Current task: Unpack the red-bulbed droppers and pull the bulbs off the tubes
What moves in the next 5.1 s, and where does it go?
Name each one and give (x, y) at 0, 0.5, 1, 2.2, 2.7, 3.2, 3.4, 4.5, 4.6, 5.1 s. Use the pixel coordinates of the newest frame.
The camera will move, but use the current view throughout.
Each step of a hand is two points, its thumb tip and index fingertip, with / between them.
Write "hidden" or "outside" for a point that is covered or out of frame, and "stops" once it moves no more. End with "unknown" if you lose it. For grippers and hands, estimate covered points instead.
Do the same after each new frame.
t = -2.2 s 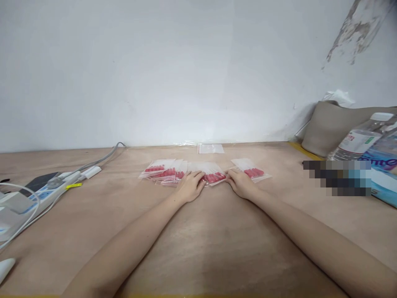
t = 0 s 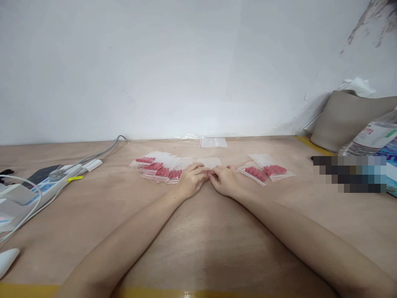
clear zip bag for droppers: (207, 168) (208, 173) (223, 178) (214, 189) (212, 187) (214, 189) (214, 187) (214, 189) (214, 189) (211, 191)
bunch of red-bulbed droppers: hidden hidden hidden (218, 185) (216, 184) (231, 177) (252, 155) (235, 168) stops
left hand: (208, 177)/(210, 179) (212, 185)/(213, 188) (213, 188)/(213, 172) (207, 199)/(211, 185) stops
right hand: (210, 175)/(210, 178) (220, 171)/(214, 171) (243, 175)/(243, 178) (220, 189)/(220, 186) (218, 185)/(219, 180) (237, 174)/(240, 168) (257, 153)/(261, 149) (236, 173)/(232, 170) (236, 173)/(232, 171) (225, 202)/(225, 196)

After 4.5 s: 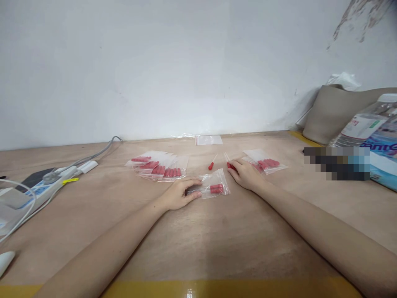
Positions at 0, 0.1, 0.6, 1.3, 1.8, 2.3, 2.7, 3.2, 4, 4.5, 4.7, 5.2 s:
clear zip bag for droppers: (210, 185) (209, 185) (207, 187) (211, 184) (213, 183) (213, 183) (213, 183) (213, 183) (210, 188) (235, 157) (260, 153) (273, 156)
red-bulbed dropper: (213, 163) (213, 163) (213, 163) (213, 163) (205, 160) (215, 162) (221, 162) (218, 162) stops
bunch of red-bulbed droppers: (211, 190) (211, 190) (211, 191) (243, 153) (227, 161) (229, 163) (231, 162) (228, 161) (231, 162) stops
left hand: (201, 194)/(204, 183) (201, 194)/(204, 181) (201, 193)/(204, 181) (200, 194)/(205, 182) (201, 167)/(203, 165) (211, 163)/(211, 160) (220, 162)/(219, 159) (213, 163)/(214, 164) (203, 197)/(207, 179) (197, 183)/(199, 169) (199, 185)/(201, 173) (199, 186)/(201, 175)
right hand: (231, 168)/(227, 166) (231, 168)/(227, 167) (220, 197)/(220, 191) (250, 146)/(249, 145) (227, 162)/(221, 159) (231, 162)/(229, 161) (234, 162)/(233, 164) (230, 166)/(227, 164) (226, 204)/(216, 185) (252, 161)/(246, 159) (268, 159)/(264, 158) (267, 167)/(265, 165)

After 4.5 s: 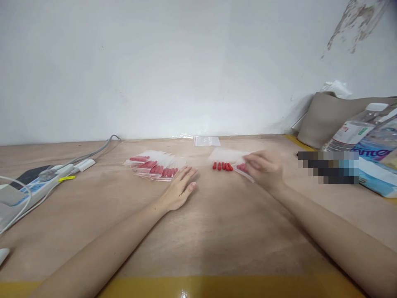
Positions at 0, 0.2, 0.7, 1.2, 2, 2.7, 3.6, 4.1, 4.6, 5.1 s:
clear zip bag for droppers: (231, 159) (255, 156) (267, 159) stops
clear zip bag for droppers: (262, 164) (262, 164) (263, 165) (262, 164) (215, 178) (204, 192) (202, 196) (202, 195) stops
left hand: (194, 184)/(197, 170) (196, 186)/(198, 173) (195, 187)/(199, 176) (196, 186)/(199, 178) (196, 181)/(194, 163) (206, 193)/(208, 183) (209, 190)/(217, 190) (206, 188)/(210, 192) (203, 186)/(207, 190) (198, 199)/(202, 182)
right hand: (247, 163)/(242, 161) (263, 162)/(259, 161) (262, 169)/(260, 167) (263, 172)/(260, 166) (229, 163)/(233, 168) (211, 194)/(214, 181) (210, 193)/(213, 181) (211, 190)/(215, 186) (218, 189)/(211, 194) (215, 190)/(207, 191)

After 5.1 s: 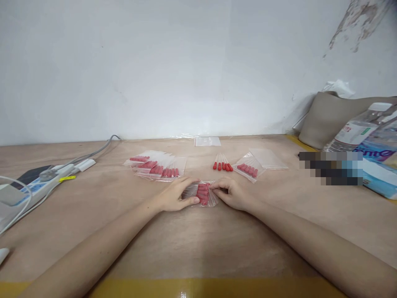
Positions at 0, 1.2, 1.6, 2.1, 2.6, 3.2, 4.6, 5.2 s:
red-bulbed dropper: hidden hidden hidden (211, 179) (238, 150) (225, 162) stops
bunch of red-bulbed droppers: hidden hidden hidden (201, 192) (200, 191) (200, 191) (208, 190) (225, 174)
right hand: (215, 190)/(208, 191) (208, 201)/(209, 193) (212, 189)/(209, 189) (213, 182)/(211, 181) (245, 148)/(246, 144) (231, 167)/(223, 162) (215, 197)/(216, 189) (230, 169)/(230, 167)

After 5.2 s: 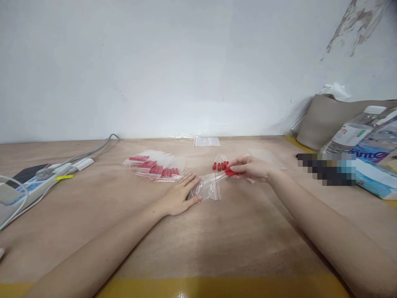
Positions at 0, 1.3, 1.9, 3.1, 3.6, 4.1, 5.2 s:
clear zip bag for droppers: (205, 188) (203, 187) (204, 192) (262, 158) (271, 161) stops
clear zip bag for droppers: (248, 163) (248, 163) (248, 163) (248, 163) (246, 166) (253, 159) (207, 202)
bunch of red-bulbed droppers: (225, 174) (218, 162) (221, 162) stops
right hand: (229, 169)/(230, 167) (217, 169)/(215, 168) (210, 195)/(216, 181) (263, 164)/(258, 160) (240, 168)/(240, 169) (250, 152)/(251, 154) (211, 191)/(215, 196)

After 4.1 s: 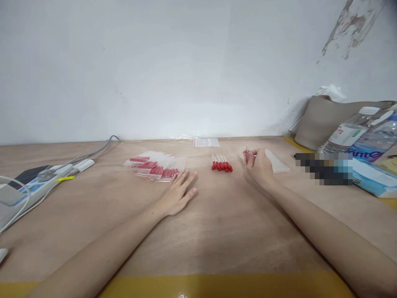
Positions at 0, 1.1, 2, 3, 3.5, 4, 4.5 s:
clear zip bag for droppers: (251, 158) (206, 199) (200, 202) (198, 203) (198, 195) (203, 194) (203, 189)
left hand: (195, 191)/(197, 174) (203, 197)/(209, 185) (209, 187)/(213, 191) (208, 190)/(212, 194) (202, 184)/(207, 188) (199, 204)/(203, 181) (202, 198)/(206, 178)
right hand: (249, 152)/(250, 154) (211, 191)/(215, 196) (215, 192)/(217, 197) (216, 193)/(214, 196) (219, 199)/(218, 202) (211, 194)/(207, 186) (211, 193)/(207, 186)

